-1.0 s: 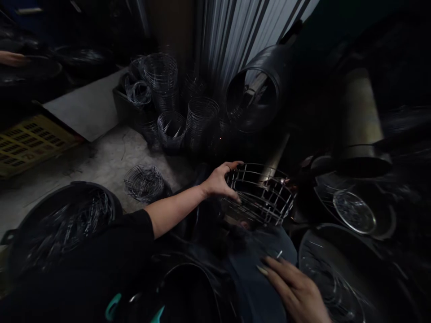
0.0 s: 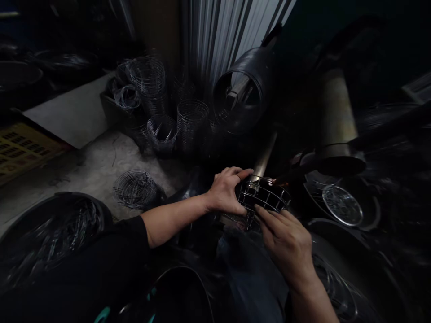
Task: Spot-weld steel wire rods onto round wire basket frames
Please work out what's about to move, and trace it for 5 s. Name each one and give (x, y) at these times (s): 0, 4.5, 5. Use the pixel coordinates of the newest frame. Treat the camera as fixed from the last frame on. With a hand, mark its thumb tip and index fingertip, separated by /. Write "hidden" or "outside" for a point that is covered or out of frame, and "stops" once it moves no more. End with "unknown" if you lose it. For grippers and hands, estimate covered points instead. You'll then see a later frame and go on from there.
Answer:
round wire basket frame: (263, 201) (217, 241) (217, 241)
right hand: (262, 217)/(255, 206) (326, 281)/(333, 291) unknown

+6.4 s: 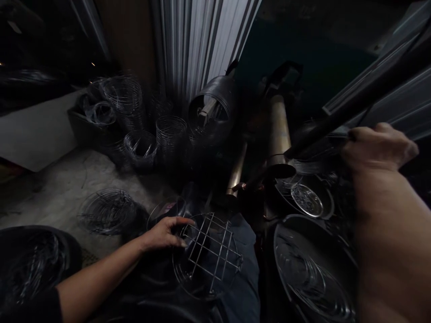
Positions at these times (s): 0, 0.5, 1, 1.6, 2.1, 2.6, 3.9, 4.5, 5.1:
round wire basket frame: (209, 254) (215, 255) (216, 263) (215, 258) (214, 257) (212, 262) (211, 266) (207, 276) (201, 313)
thin steel wire ring: hidden hidden outside (210, 268) (210, 267) (207, 273) (209, 271) (206, 278) (223, 278)
left hand: (185, 246)/(194, 223) (180, 253)/(193, 229) (172, 266)/(188, 229) (191, 232)/(198, 213) (191, 237)/(203, 210) (169, 259)/(202, 220) (183, 244)/(209, 218) (172, 249)/(194, 204) outside/(212, 301)

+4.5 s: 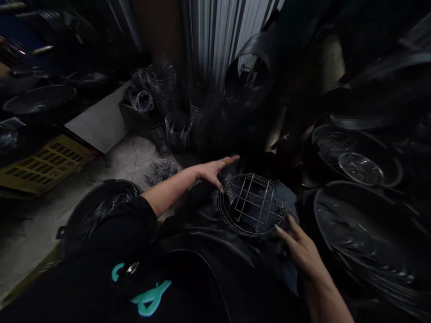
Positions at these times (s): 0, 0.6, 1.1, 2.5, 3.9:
thin steel wire ring: (251, 205) (270, 196) (257, 200) (252, 203) hidden
left hand: (222, 186)/(236, 155) (251, 209)/(266, 194) (238, 177)/(245, 161) (244, 188)/(243, 168) (253, 197)/(249, 170)

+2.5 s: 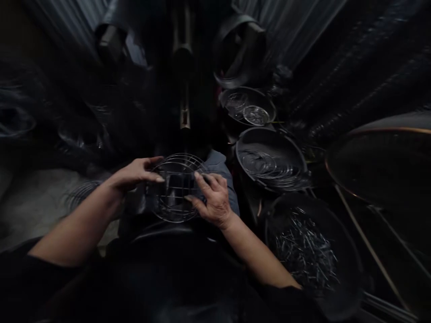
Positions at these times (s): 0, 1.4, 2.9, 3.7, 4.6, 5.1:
round wire basket frame: (179, 188) (192, 181) (193, 183) (189, 185) (184, 186) (168, 166)
left hand: (166, 177)/(165, 158) (182, 179)/(176, 157) (180, 186)/(177, 161) (175, 188)/(173, 163) (170, 192)/(168, 164) (159, 178)/(148, 145)
right hand: (191, 194)/(195, 173) (290, 206)/(290, 208) (278, 223)/(278, 224) (275, 229)/(277, 230) unknown

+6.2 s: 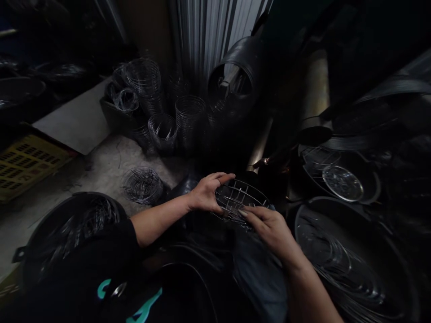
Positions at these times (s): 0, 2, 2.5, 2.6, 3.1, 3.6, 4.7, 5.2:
round wire basket frame: (241, 203) (258, 161) (251, 178) (243, 186) (246, 194) (252, 182) (257, 170) (257, 164)
bunch of short steel rods: (245, 213) (273, 182) (245, 210) (241, 212) (248, 205) (254, 194) (269, 171) (264, 199)
left hand: (230, 215)/(236, 175) (247, 170)/(241, 138) (231, 186)/(229, 155) (227, 196)/(229, 161) (232, 205)/(238, 168) (239, 195)/(239, 159) (246, 179)/(243, 146) (243, 179)/(231, 142)
right hand: (243, 212)/(236, 212) (275, 185)/(277, 176) (246, 216)/(240, 208) (243, 214)/(235, 206) (248, 207)/(240, 206) (259, 197)/(252, 191) (271, 174)/(268, 165) (264, 195)/(263, 186)

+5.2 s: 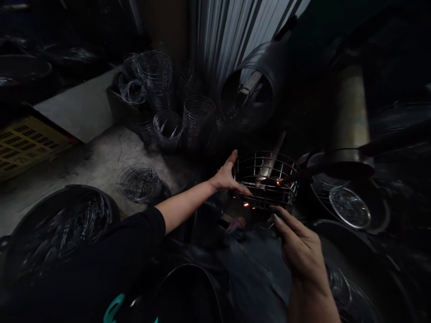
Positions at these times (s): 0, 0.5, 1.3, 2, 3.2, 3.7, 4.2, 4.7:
round wire basket frame: (267, 179) (249, 198) (250, 220) (249, 212) (262, 202) (268, 191) (270, 186) (269, 179)
bunch of short steel rods: (272, 222) (262, 258) (248, 229) (268, 255) (262, 216) (267, 204) (270, 191) (278, 213)
left hand: (249, 193)/(240, 151) (225, 207)/(226, 168) (237, 227)/(242, 188) (236, 222)/(241, 182) (245, 211)/(250, 174) (253, 201)/(255, 166) (256, 193)/(256, 158) (259, 186)/(253, 150)
right hand: (273, 217)/(271, 206) (265, 254)/(259, 232) (249, 230)/(243, 225) (274, 253)/(267, 233) (265, 220)/(259, 210) (270, 207)/(262, 200) (273, 193)/(268, 187) (279, 216)/(278, 206)

